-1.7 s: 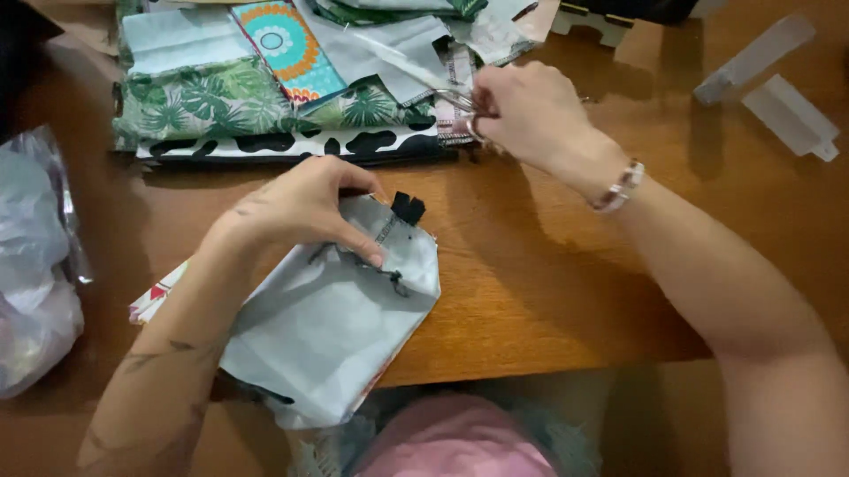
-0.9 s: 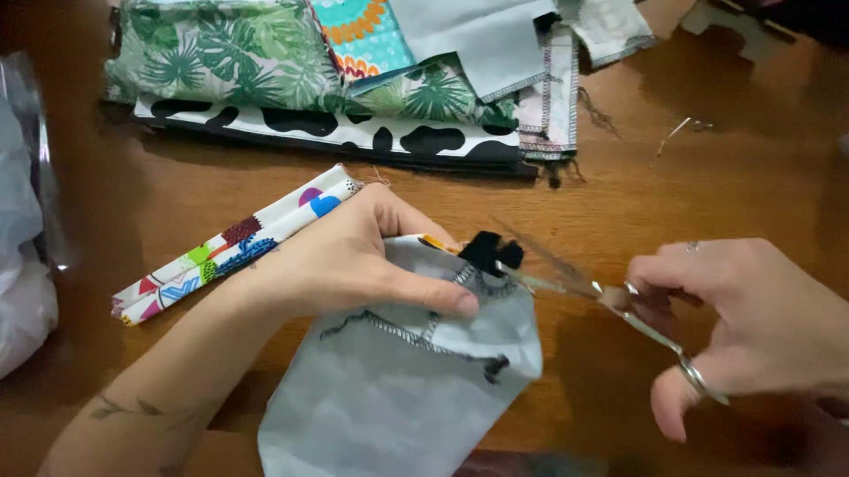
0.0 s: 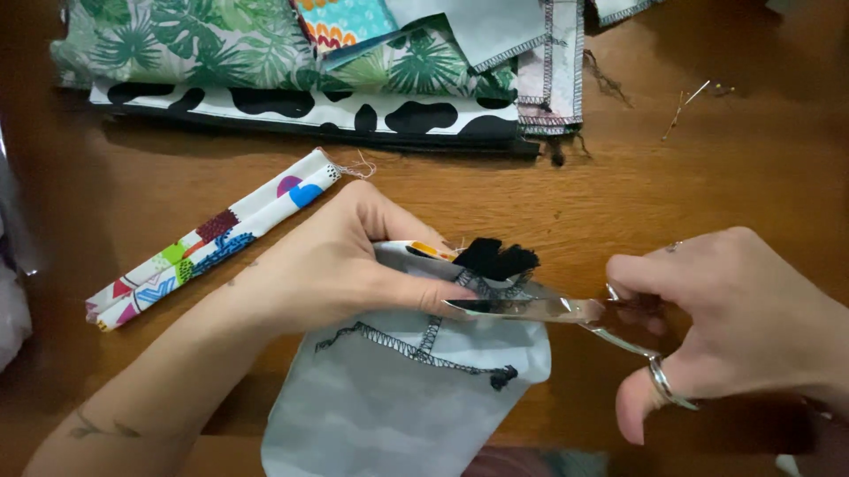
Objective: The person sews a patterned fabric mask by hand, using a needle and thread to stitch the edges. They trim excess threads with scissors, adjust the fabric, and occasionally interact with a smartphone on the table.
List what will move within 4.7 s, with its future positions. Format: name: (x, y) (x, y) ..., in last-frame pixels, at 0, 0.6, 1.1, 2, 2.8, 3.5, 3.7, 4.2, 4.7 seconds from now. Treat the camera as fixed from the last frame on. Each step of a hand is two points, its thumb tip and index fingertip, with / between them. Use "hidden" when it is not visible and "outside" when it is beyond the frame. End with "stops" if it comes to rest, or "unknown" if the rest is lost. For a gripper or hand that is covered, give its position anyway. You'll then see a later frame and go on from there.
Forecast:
light grey inside-out fabric pouch: (405, 378) (407, 382) (399, 377) (422, 392) (430, 397) stops
silver metal scissors: (584, 313) (588, 319) (591, 300) (562, 312) (548, 313) (551, 315) (549, 315) (546, 322) (549, 315)
small black fabric scrap with threads: (496, 258) (498, 278) (491, 256) (512, 287) (510, 312) (507, 313) (502, 313) (500, 325) (509, 308)
left hand: (471, 303)/(475, 305) (468, 327)/(483, 309) (471, 305)/(480, 300) (489, 317)/(488, 318) (487, 322)/(487, 335) (496, 320)/(476, 330) (498, 323)/(475, 329) (487, 321)/(482, 332) (505, 324)/(489, 331)
right hand: (619, 446)/(662, 320) (623, 439)/(676, 324) (620, 395)/(676, 309) (576, 398)/(641, 307) (560, 352)/(601, 289) (564, 387)/(613, 300) (561, 376)/(611, 296) (558, 377)/(612, 304) (569, 343)/(648, 312)

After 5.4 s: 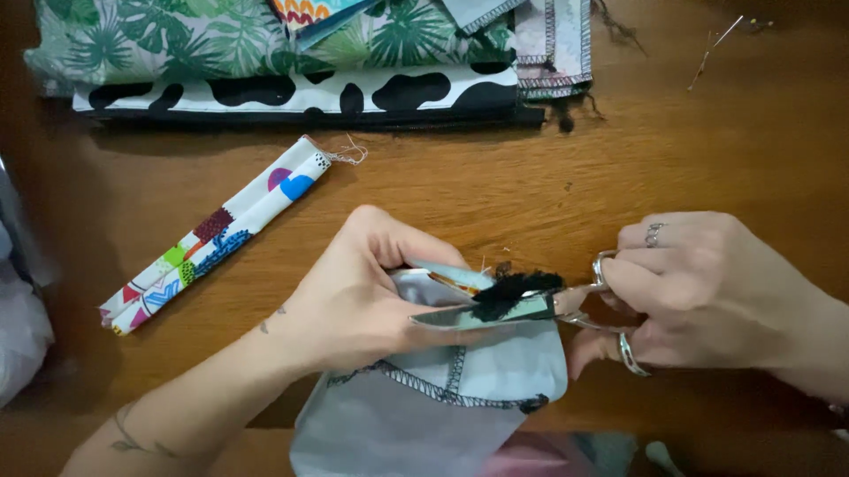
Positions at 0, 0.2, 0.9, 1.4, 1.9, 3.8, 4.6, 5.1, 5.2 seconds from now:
light grey inside-out fabric pouch: (424, 400) (420, 403) (425, 402) (444, 388) (473, 408) (493, 415) (496, 401) (494, 400) (498, 410)
silver metal scissors: (554, 305) (552, 306) (553, 304) (617, 179) (505, 41) (491, 2) stops
small black fabric scrap with threads: (512, 291) (510, 290) (462, 239) stops
left hand: (503, 328)/(485, 326) (499, 331)/(484, 328) (512, 339)/(507, 318) (507, 337)/(508, 292) (532, 345)/(521, 326) (544, 367)/(496, 363) (534, 355)/(490, 355) (537, 352)/(503, 353) (541, 356)/(509, 360)
right hand: (563, 339)/(655, 304) (558, 354)/(664, 306) (595, 298)/(663, 308) (610, 300)/(679, 255) (548, 77)/(565, 53) unknown

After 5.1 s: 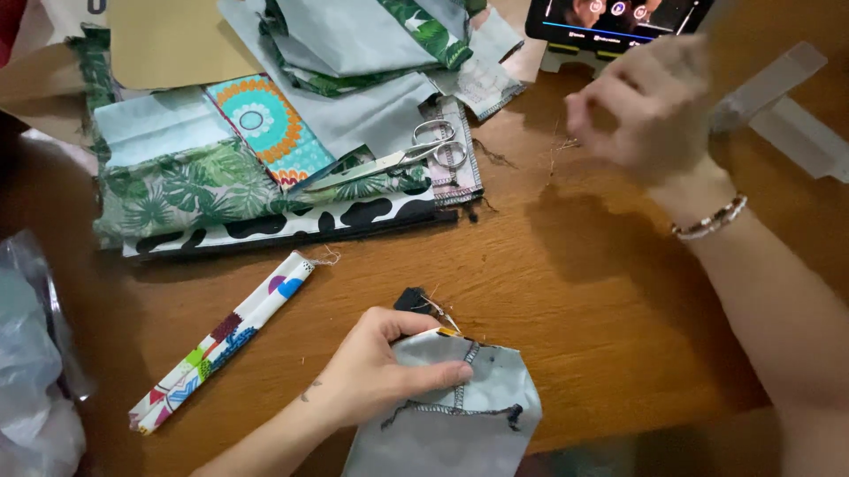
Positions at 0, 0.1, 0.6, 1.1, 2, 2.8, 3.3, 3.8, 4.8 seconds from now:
light grey inside-out fabric pouch: (448, 413) (451, 419) (460, 431) (474, 423) (478, 378) (457, 389) (459, 390) (465, 402) (463, 415)
silver metal scissors: (398, 158) (398, 158) (397, 160) (495, 224) (534, 360) (529, 346) (525, 349) (525, 354) (518, 351)
left hand: (472, 370)/(450, 377) (474, 371)/(454, 380) (480, 385)/(472, 370) (478, 393)/(475, 377) (464, 376)/(466, 349) (438, 374)/(452, 346) (439, 365)/(452, 347) (445, 383)/(457, 361) (462, 383)/(468, 374)
right hand: (573, 91)/(594, 98) (539, 121)/(546, 119) (447, 154)/(437, 139) (510, 276)/(554, 218) (571, 440)/(592, 330) (561, 395)/(594, 326) (561, 413)/(592, 327) (552, 391)/(590, 331) (540, 359)/(589, 332)

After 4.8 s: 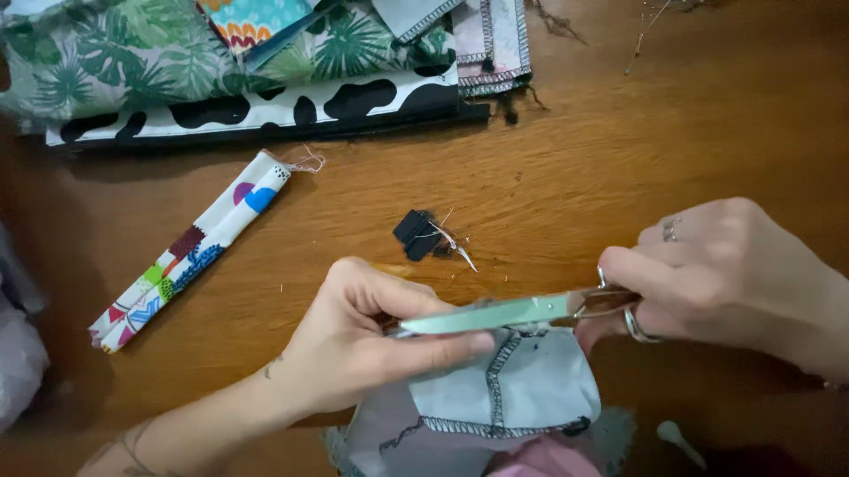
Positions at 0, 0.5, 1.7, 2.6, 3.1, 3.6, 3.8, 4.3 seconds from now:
light grey inside-out fabric pouch: (480, 395) (483, 430) outside outside outside (556, 412) (526, 395) (478, 359)
silver metal scissors: (557, 306) (558, 131) (420, 7) stops
small black fabric scrap with threads: (422, 235) (422, 235) (415, 245) hidden hidden outside hidden hidden
left hand: (483, 354)/(491, 339) (496, 413)/(506, 357) outside outside outside/(563, 464) (552, 312)/(545, 297) (523, 273)/(518, 250) (453, 339)/(467, 316)
right hand: (582, 315)/(656, 289) (557, 206)/(634, 175) (389, 357)/(332, 290) (523, 276)/(585, 143) outside outside (635, 282)/(634, 203) (533, 340)/(531, 310)

